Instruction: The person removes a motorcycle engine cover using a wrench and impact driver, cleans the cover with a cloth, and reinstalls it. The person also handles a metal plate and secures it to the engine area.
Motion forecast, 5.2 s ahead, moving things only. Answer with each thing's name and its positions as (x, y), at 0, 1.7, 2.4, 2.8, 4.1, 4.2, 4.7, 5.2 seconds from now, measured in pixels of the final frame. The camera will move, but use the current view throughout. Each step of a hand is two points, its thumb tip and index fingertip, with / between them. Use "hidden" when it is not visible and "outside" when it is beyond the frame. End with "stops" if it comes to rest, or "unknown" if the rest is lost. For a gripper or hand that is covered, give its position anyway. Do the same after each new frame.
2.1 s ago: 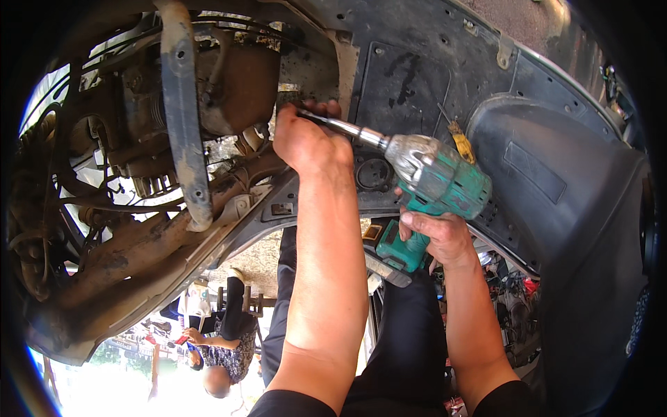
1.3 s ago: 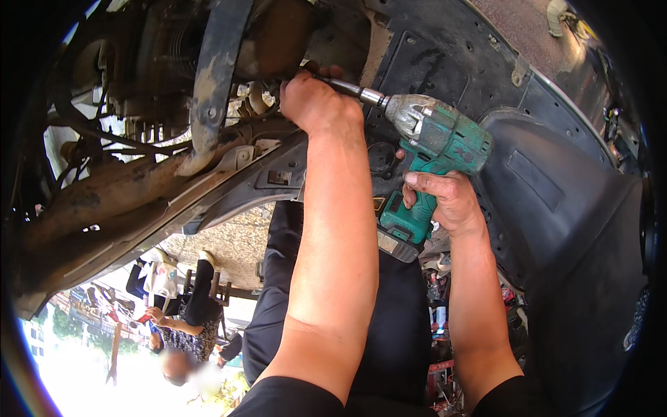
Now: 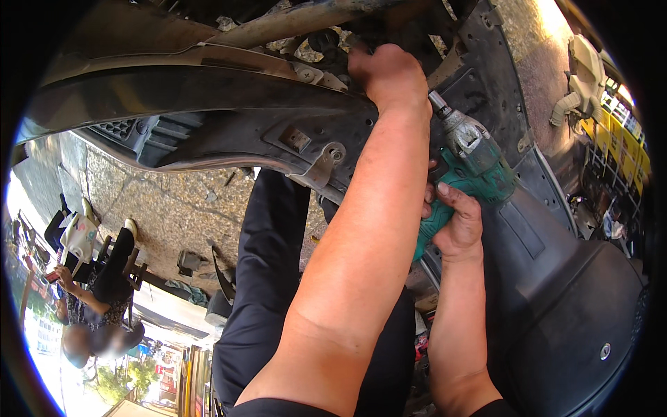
green cordless impact driver: (475, 156) (480, 192) (504, 235) (503, 234) (497, 177) (498, 174) (497, 192) (499, 223)
left hand: (363, 42)/(389, 39) (413, 79)/(415, 71) (403, 68)/(401, 53) (397, 62)/(395, 56) (397, 20)/(399, 19) (398, 17)/(399, 19) (418, 42)/(417, 42) (421, 33)/(428, 40)
right hand: (443, 183)/(429, 164) (452, 221)/(436, 197) (475, 277)/(460, 240) (469, 267)/(465, 232) (447, 214)/(441, 181) (448, 210)/(441, 178) (455, 229)/(445, 190) (474, 254)/(459, 224)

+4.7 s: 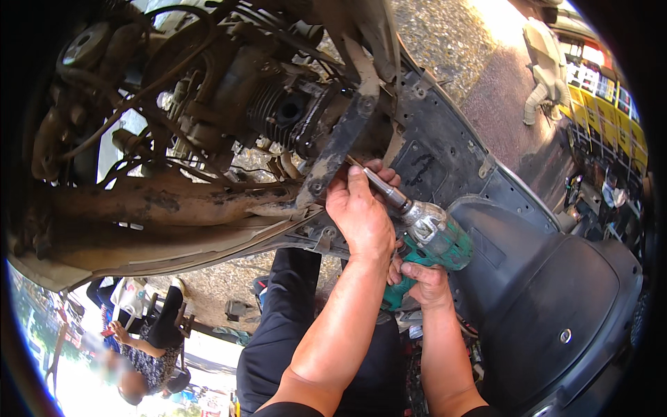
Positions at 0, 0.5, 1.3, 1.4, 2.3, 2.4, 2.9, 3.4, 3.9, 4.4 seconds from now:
green cordless impact driver: (436, 236) (456, 250) (434, 195) (434, 192) (431, 182) (430, 182) (428, 177) (428, 176) (425, 227) (406, 213)
left hand: (354, 165)/(357, 159) (364, 138)/(372, 138) (353, 118)/(359, 114) (353, 120)/(357, 112) (352, 121)/(356, 111) (350, 121)/(353, 112) (354, 121)/(355, 113) (351, 118)/(353, 112) (357, 167)/(346, 157) (333, 159)/(333, 154)
right hand: (405, 268)/(399, 243) (434, 277)/(424, 257) (411, 218)/(406, 201) (411, 215)/(405, 198) (408, 204)/(402, 194) (405, 205)/(401, 195) (404, 200)/(398, 188) (407, 199)/(399, 187) (403, 252)/(397, 235) (385, 242)/(380, 224)

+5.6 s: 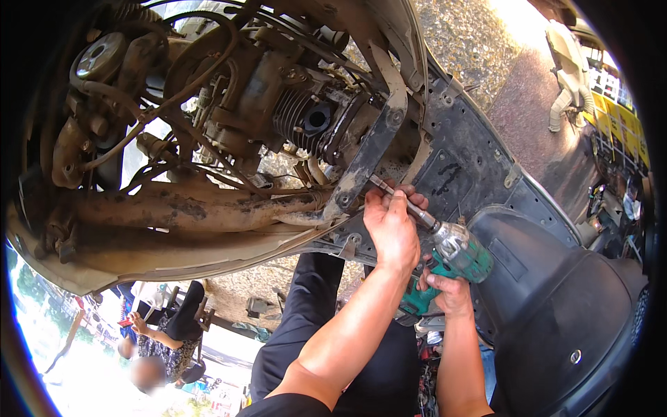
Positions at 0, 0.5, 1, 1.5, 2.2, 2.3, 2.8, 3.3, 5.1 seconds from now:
green cordless impact driver: (461, 253) (454, 239) (469, 261) (491, 197) (490, 228) (491, 245) (459, 283) (426, 293) (386, 196)
left hand: (400, 191)/(391, 183) (376, 173)/(376, 163) (410, 179)/(417, 176) (411, 117)/(420, 116) (443, 142)/(449, 142) (456, 173)/(457, 171) (409, 288)/(410, 275) (143, 242)/(113, 223) unknown
right hand: (430, 276)/(428, 254) (412, 270)/(415, 246) (434, 276)/(447, 242) (456, 221)/(457, 195) (458, 242)/(456, 221) (462, 261)/(459, 240) (431, 306)/(447, 281) (404, 331)/(411, 316) (408, 262)/(418, 256)

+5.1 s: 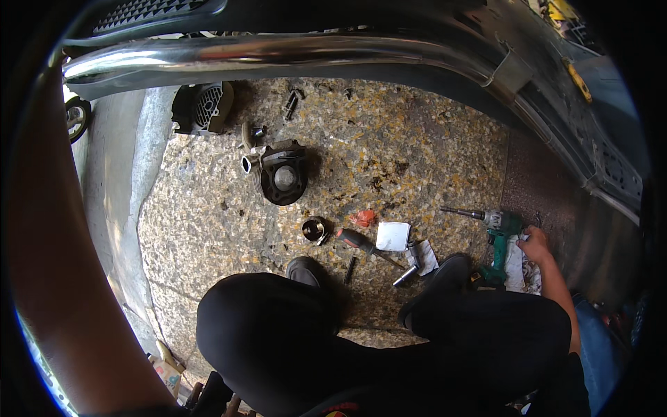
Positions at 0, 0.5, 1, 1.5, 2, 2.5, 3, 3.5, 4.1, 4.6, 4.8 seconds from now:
stained white cloth: (522, 267) (527, 276) (578, 237) (556, 232) (546, 291) (545, 306) (503, 270) (495, 258) (501, 258) stops
beige plastic engine cover: (317, 399) (317, 399) (317, 399) (317, 399) (317, 399) (317, 399) (317, 399) (318, 394) outside (572, 386) (600, 356)
right hand: (519, 243)/(526, 231) (509, 262)/(509, 265) (569, 210)/(551, 203) (549, 245)/(546, 233) (516, 295)/(519, 287) (555, 315)/(544, 302) (338, 392)/(336, 393) (309, 386)/(311, 384) outside outside/(579, 416) unknown

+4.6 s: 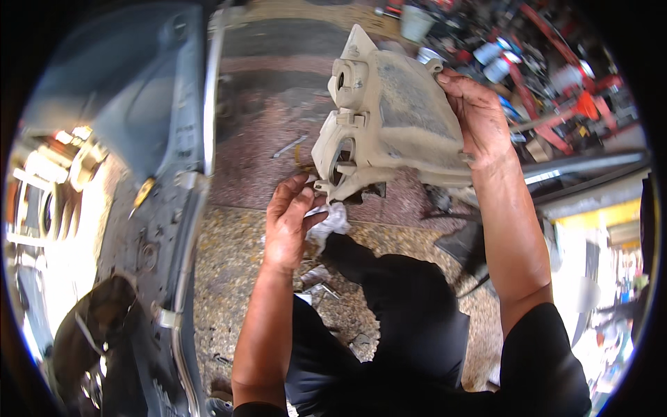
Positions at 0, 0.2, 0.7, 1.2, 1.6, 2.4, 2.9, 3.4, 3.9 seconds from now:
beige plastic engine cover: (391, 123) (318, 134) (226, 185) (79, 265) hidden hidden hidden hidden hidden
left hand: (304, 190)/(306, 177) (229, 193)/(234, 176) (242, 244)/(243, 241) (177, 292)/(191, 296) (125, 369)/(138, 360) outside (94, 397)/(103, 396) (107, 380)/(120, 377) (111, 376)/(126, 373)
right hand: (445, 80)/(437, 75) (351, 47)/(331, 43) (273, 83)/(252, 107) (174, 219)/(170, 219) (38, 223)/(43, 229) unknown

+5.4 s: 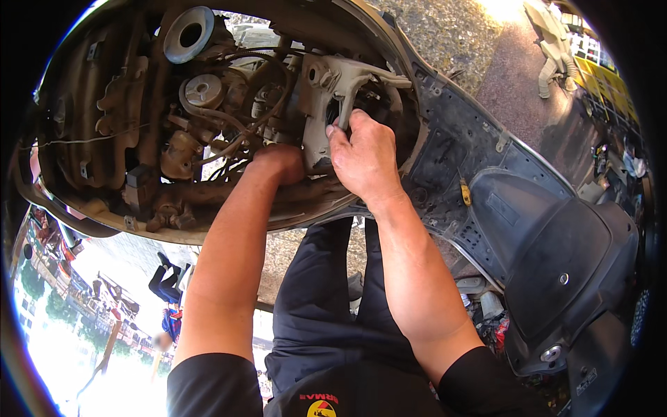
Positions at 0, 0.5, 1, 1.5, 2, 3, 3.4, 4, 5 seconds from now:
left hand: (294, 173)/(292, 170) (293, 172)/(291, 169) (298, 165)/(293, 164) (289, 111)/(297, 101) (293, 104)/(295, 106) (309, 116)/(302, 118) (312, 125)/(303, 123) (313, 127)/(301, 124) (345, 92)/(314, 96)
right hand: (332, 129)/(343, 132) (325, 130)/(334, 130) (304, 145)/(318, 152) (298, 143)/(304, 142) (302, 150)/(299, 142) (392, 104)/(394, 97) (371, 88)/(371, 82) (372, 86)/(366, 78) (370, 93)/(363, 80)

